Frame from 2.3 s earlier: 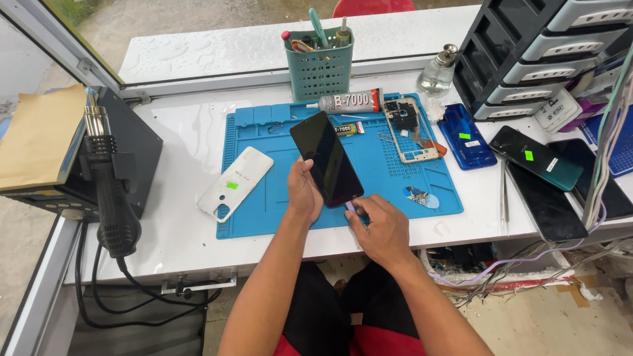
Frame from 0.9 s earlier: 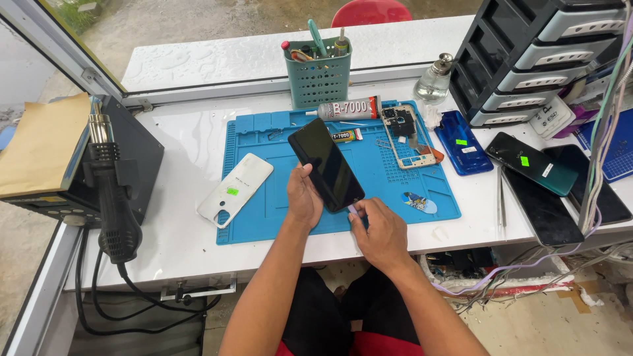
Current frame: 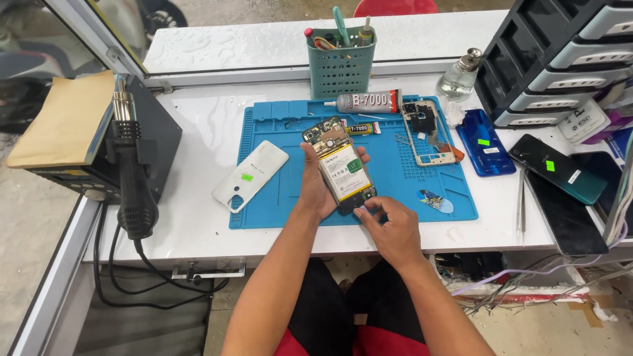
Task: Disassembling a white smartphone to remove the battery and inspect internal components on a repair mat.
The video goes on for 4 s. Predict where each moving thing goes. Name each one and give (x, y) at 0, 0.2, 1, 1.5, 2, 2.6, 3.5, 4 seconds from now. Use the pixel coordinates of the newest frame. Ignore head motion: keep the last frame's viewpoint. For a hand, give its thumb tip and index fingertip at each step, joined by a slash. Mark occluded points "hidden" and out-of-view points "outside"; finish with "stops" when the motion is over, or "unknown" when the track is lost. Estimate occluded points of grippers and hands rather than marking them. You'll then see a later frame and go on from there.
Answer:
lilac charging cable: (509, 271) (497, 258) (491, 257) (487, 253) (486, 254) stops
left hand: (300, 145)/(351, 140) (324, 144)/(352, 140) (329, 149)/(350, 144) (330, 150)/(349, 143) (331, 151)/(349, 144) (331, 152)/(350, 145) (326, 149)/(348, 145) (322, 147)/(349, 146)

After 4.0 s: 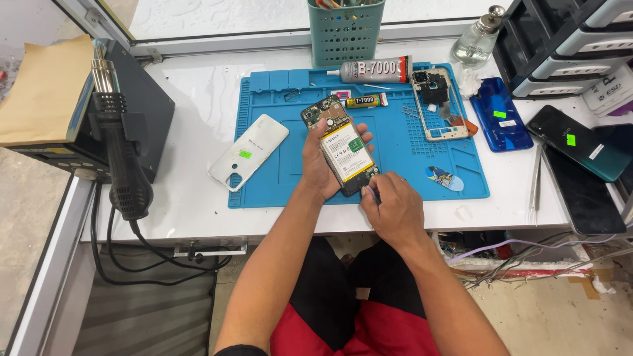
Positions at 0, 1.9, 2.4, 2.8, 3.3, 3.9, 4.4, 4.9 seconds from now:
lilac charging cable: (509, 241) (517, 270) (526, 266) (559, 265) (559, 265) (559, 265) (559, 265) hidden
right hand: (366, 187)/(373, 191) (464, 283)/(456, 286) (501, 255)/(469, 280) (533, 246)/(483, 269) (613, 205)/(524, 194) (574, 143)/(511, 152) (467, 137)/(471, 134) (379, 128)/(377, 109)

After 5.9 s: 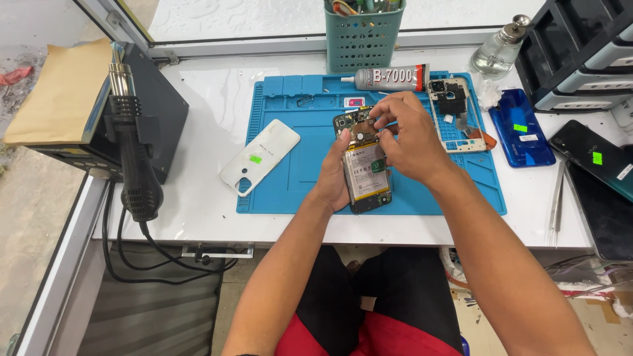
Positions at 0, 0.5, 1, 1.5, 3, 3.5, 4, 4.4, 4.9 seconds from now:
left hand: (346, 131)/(383, 132) (364, 152)/(369, 143) (359, 160)/(362, 147) (367, 166)/(348, 134) (354, 150)/(359, 136) (355, 151)/(362, 151) (355, 158)/(364, 143) (354, 158)/(358, 138) (358, 164)/(367, 144)
right hand: (384, 131)/(372, 116) (385, 152)/(389, 139) (387, 165)/(390, 158) (391, 172)/(390, 173) (372, 182)/(383, 172) (373, 187)/(383, 178) stops

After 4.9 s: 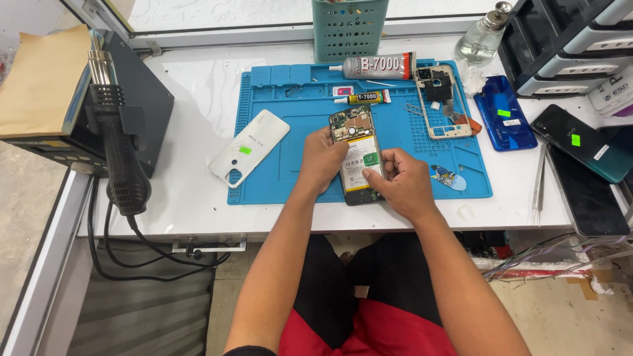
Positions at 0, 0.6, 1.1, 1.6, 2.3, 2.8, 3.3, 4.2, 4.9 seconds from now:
opened smartphone body: (358, 156) (359, 154) (371, 147) stops
white battery with yellow edges: (360, 163) (360, 161) (371, 154) stops
left hand: (348, 150)/(357, 131) (344, 147)/(352, 147) (349, 143)/(348, 146) (350, 138)/(350, 149) (345, 134)/(350, 149) (355, 131)/(357, 147) (363, 137)/(375, 137) (368, 142)/(383, 145) (362, 141)/(377, 134)
right hand: (364, 173)/(376, 164) (368, 169)/(377, 161) (375, 159)/(384, 156) (376, 160)/(385, 156) (377, 158)/(384, 154) (378, 156)/(386, 152) (379, 156)/(384, 151) (396, 152)/(398, 148) (391, 153)/(394, 154)

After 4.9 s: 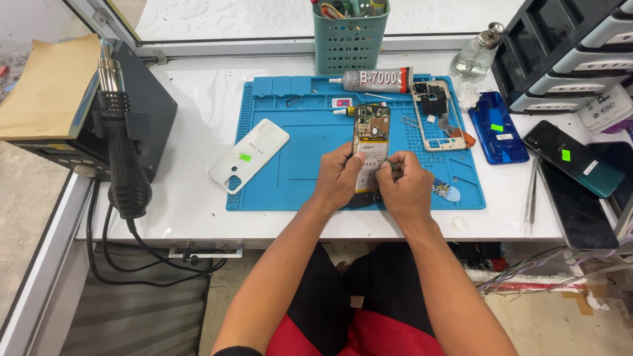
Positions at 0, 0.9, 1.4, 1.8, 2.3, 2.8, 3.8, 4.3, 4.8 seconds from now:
opened smartphone body: (370, 156) (365, 161) (363, 161) (358, 162) (365, 165) (376, 161) (376, 162) (379, 155) (381, 168)
white battery with yellow edges: (370, 166) (365, 171) (363, 172) (359, 174) (366, 175) (376, 168) (375, 167) (381, 162) (391, 170)
left hand: (360, 152)/(374, 147) (356, 155)/(373, 134) (344, 154)/(396, 146) (344, 160)/(381, 145) (355, 163)/(382, 145) (371, 167)/(371, 140) (350, 166)/(351, 172) (360, 165)/(361, 169) (335, 132)/(355, 141)
right hand: (387, 165)/(390, 166) (390, 168)/(384, 185) (385, 171)/(381, 186) (384, 169)/(380, 187) (392, 173)/(385, 188) (401, 167)/(393, 182) (400, 170)/(396, 182) (406, 158)/(398, 157) (405, 143)/(398, 148)

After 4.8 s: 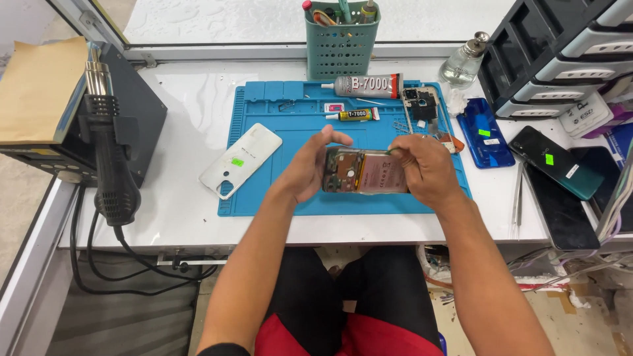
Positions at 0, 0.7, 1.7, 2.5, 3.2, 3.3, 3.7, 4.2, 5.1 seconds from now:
opened smartphone body: (374, 171) (374, 175) (370, 170) (363, 171) (363, 168) (360, 165) stops
white battery with yellow edges: (384, 173) (379, 177) (373, 170) (368, 159) hidden hidden hidden hidden (380, 157)
left hand: (328, 135)/(348, 144) (377, 168)/(392, 175) (371, 158)/(383, 174) (366, 138)/(370, 182) (382, 135)/(381, 168) (379, 135)/(378, 167) (379, 134)/(377, 170) (366, 132)/(368, 165) (363, 125)/(364, 138)
right hand: (397, 146)/(390, 151) (386, 152)/(380, 154) (376, 154)/(372, 166) (358, 159)/(357, 179) (372, 152)/(375, 172) (368, 150)/(370, 170) (364, 149)/(363, 170) (361, 148)/(363, 168) (393, 146)/(395, 168)

